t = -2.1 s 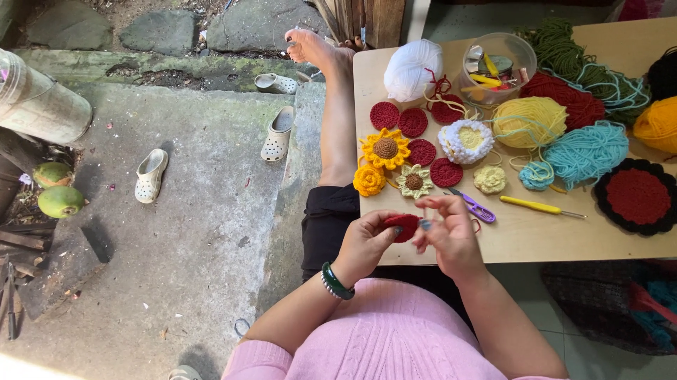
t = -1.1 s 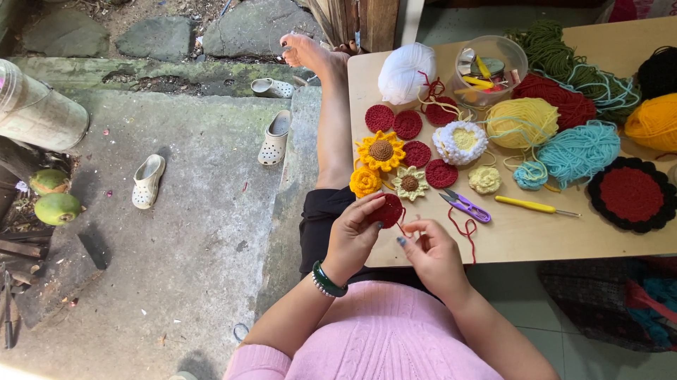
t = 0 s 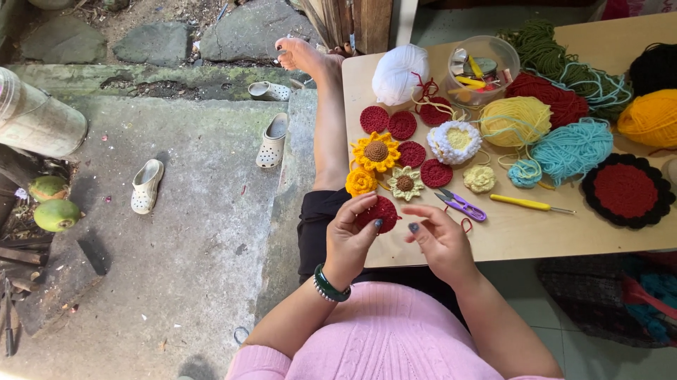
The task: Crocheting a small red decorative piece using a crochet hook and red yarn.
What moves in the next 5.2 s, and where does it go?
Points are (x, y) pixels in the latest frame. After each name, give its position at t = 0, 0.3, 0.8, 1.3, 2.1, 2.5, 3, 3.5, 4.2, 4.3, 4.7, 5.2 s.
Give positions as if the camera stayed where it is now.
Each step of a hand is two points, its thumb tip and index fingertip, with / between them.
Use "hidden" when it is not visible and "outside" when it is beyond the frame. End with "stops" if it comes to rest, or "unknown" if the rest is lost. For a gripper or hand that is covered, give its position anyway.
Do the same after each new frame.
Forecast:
small red crocheted circle with yarn tails: (380, 215) (390, 222) (395, 225) (390, 218) (394, 227) stops
small clear plastic needle case: hidden hidden hidden hidden hidden hidden hidden hidden (399, 162) (396, 184) (390, 207) (399, 233)
left hand: (385, 223)/(376, 197) (383, 235)/(370, 184) (394, 230)/(395, 205) (390, 231)/(396, 209) (390, 225)/(378, 185) (419, 287)/(419, 220) (379, 232)/(353, 186) (343, 186)/(336, 170) (365, 188)/(372, 160) (399, 210)/(394, 165) (388, 211)/(391, 195) (392, 225)/(399, 223)
right hand: (408, 222)/(401, 205) (413, 215)/(407, 213) (401, 223)/(403, 230) (407, 232)/(410, 232) (447, 218)/(458, 197) (510, 111)/(508, 100) (530, 77)/(520, 69) (490, 24)/(471, 45) (408, 250)/(409, 183) (388, 264)/(396, 205) (403, 234)/(410, 231) (396, 235)/(400, 232)

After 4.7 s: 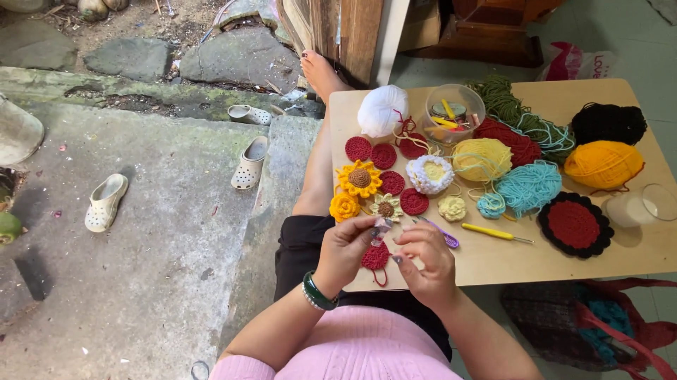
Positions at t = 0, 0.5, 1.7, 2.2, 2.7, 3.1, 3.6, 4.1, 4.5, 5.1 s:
purple thread snips: (442, 235) (442, 235) (442, 235) (442, 235) (442, 235) (442, 235) (442, 235) (440, 222) (457, 225) (392, 293)
small clear plastic needle case: (381, 228) (388, 253) (380, 217) stops
thin metal sewing needle: hidden (391, 241) (434, 268) (400, 258) (399, 261) (419, 238) (423, 227) (421, 221) stops
left hand: (377, 232)/(380, 217) (380, 246)/(388, 244) (359, 266)/(356, 259) (343, 252)/(345, 252) (357, 237)/(357, 235) (362, 230)/(371, 242) (356, 247)/(358, 238) (345, 267)/(351, 251) (338, 280)/(338, 261) (343, 282)/(344, 276)
right hand: (392, 254)/(398, 252) (380, 256)/(384, 253) (437, 276)/(431, 269) (402, 262)/(403, 260) (404, 264)/(405, 262) (421, 245)/(416, 241) (430, 234)/(421, 229) (445, 238)/(449, 226) (459, 240)/(463, 230) (386, 278)/(378, 303)

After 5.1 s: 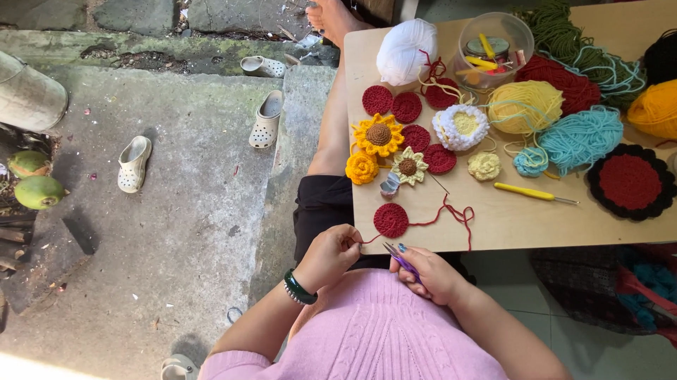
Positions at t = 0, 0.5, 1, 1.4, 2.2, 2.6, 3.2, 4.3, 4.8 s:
small red crocheted circle with yarn tails: (390, 220) (390, 220) (397, 226) (397, 226) (379, 227) (382, 226) (386, 235) (377, 271) (370, 286)
purple thread snips: (405, 265) (383, 259) (459, 228) (510, 207) (556, 194) (462, 252) (445, 266) (464, 223) (429, 263)
red yarn scrap: (468, 229) (468, 229) (468, 229) (468, 229) (497, 202) (507, 223) hidden hidden hidden
left hand: (356, 250)/(358, 244) (363, 250)/(364, 247) (360, 240)/(361, 236) (429, 194)/(446, 150) (376, 230)/(379, 211) (380, 231)/(380, 220) (389, 237)/(402, 229) (382, 264)/(420, 225) (375, 281)/(418, 223)
right hand: (403, 244)/(395, 269) (380, 244)/(375, 266) (404, 245)/(396, 258) (494, 208)/(513, 203) (547, 197)/(557, 202) (461, 239)/(442, 245) (436, 246)/(417, 263) (469, 200)/(436, 205) (421, 243)/(405, 260)

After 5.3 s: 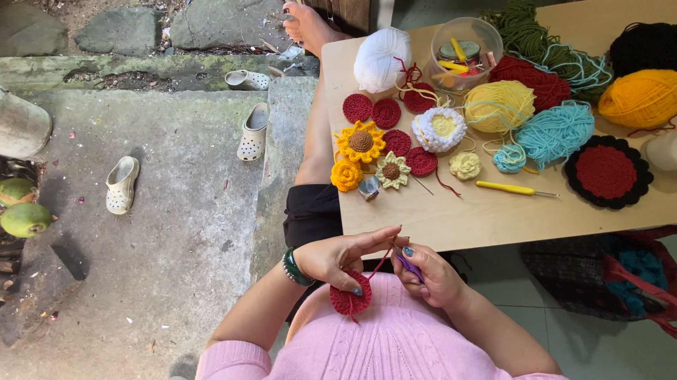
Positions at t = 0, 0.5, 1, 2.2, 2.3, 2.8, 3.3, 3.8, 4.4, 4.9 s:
small red crocheted circle with yarn tails: (350, 293) (350, 293) (382, 227) (378, 207) (378, 205) (384, 217) (373, 218) (373, 218) (381, 224) (378, 217)
purple thread snips: (408, 265) (413, 262) (450, 213) (458, 207) stops
thin metal sewing needle: (423, 185) (423, 185) (423, 185) (408, 203) (406, 205) (404, 205) (401, 205) (406, 211) hidden hidden
left hand: (357, 291)/(400, 224) (356, 289)/(399, 224) (379, 230)/(380, 183) (369, 210)/(372, 209) (369, 212)/(375, 197) (384, 227)/(380, 204) (370, 225)/(376, 218) (368, 227)/(368, 216) (381, 223)/(377, 215) (372, 214)/(380, 200)
right hand: (408, 246)/(396, 266) (410, 240)/(404, 264) (442, 219)/(451, 202) (418, 208)/(411, 205) (414, 218)/(403, 214) (397, 204)/(396, 217) (404, 220)/(392, 212) (402, 223)/(406, 221) (386, 210)/(389, 205) (390, 211)/(386, 202)

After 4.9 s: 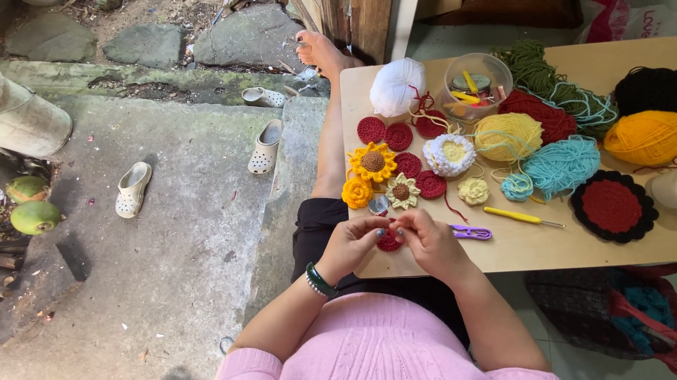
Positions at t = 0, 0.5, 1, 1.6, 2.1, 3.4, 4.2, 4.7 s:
small red crocheted circle with yarn tails: (388, 236) (387, 237) (386, 241) (386, 244) (389, 245) (383, 238) (393, 246) (421, 232)
left hand: (381, 233)/(390, 220) (380, 237)/(387, 220) (381, 241)/(386, 215) (376, 234)/(386, 229) (380, 234)/(381, 236) (376, 229)/(382, 221) (390, 240)/(394, 243) (392, 247)/(395, 248)
right hand: (400, 231)/(396, 222) (392, 236)/(395, 226) (387, 235)/(383, 219) (394, 227)/(389, 229) (392, 223)/(390, 233) (386, 230)/(385, 225) (396, 238)/(394, 237) (433, 232)/(431, 233)

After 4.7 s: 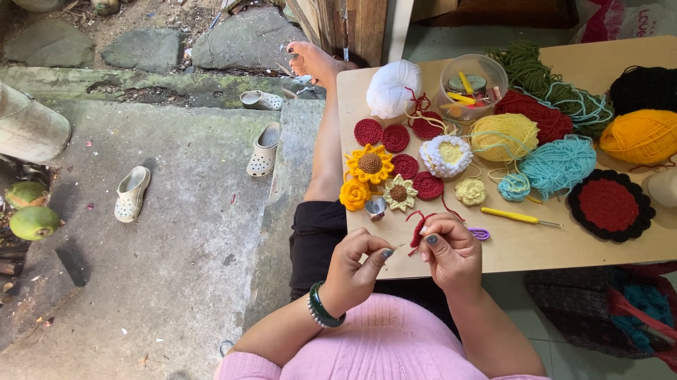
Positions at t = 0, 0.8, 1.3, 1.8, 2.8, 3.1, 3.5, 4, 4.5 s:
small red crocheted circle with yarn tails: (418, 233) (400, 250) (402, 251) (401, 253) (391, 255) (390, 254) (390, 255) (394, 249) (397, 246)
thin metal sewing needle: (399, 247) (405, 262) (407, 265) (407, 267) hidden hidden hidden hidden hidden
left hand: (389, 249)/(392, 250) (397, 269)/(402, 271) (397, 272)/(401, 271) (395, 273)/(399, 274) (392, 251)/(394, 252) (392, 250)/(392, 251) (394, 250)/(392, 252) (393, 253)/(393, 254) (385, 249)/(389, 246)
right hand: (430, 233)/(428, 234) (417, 262)/(413, 258) (418, 267)/(415, 263) (416, 270)/(412, 266) (406, 246)/(399, 243) (403, 247)/(398, 242) (401, 248)/(398, 245) (403, 244)/(399, 241) (405, 233)/(404, 227)

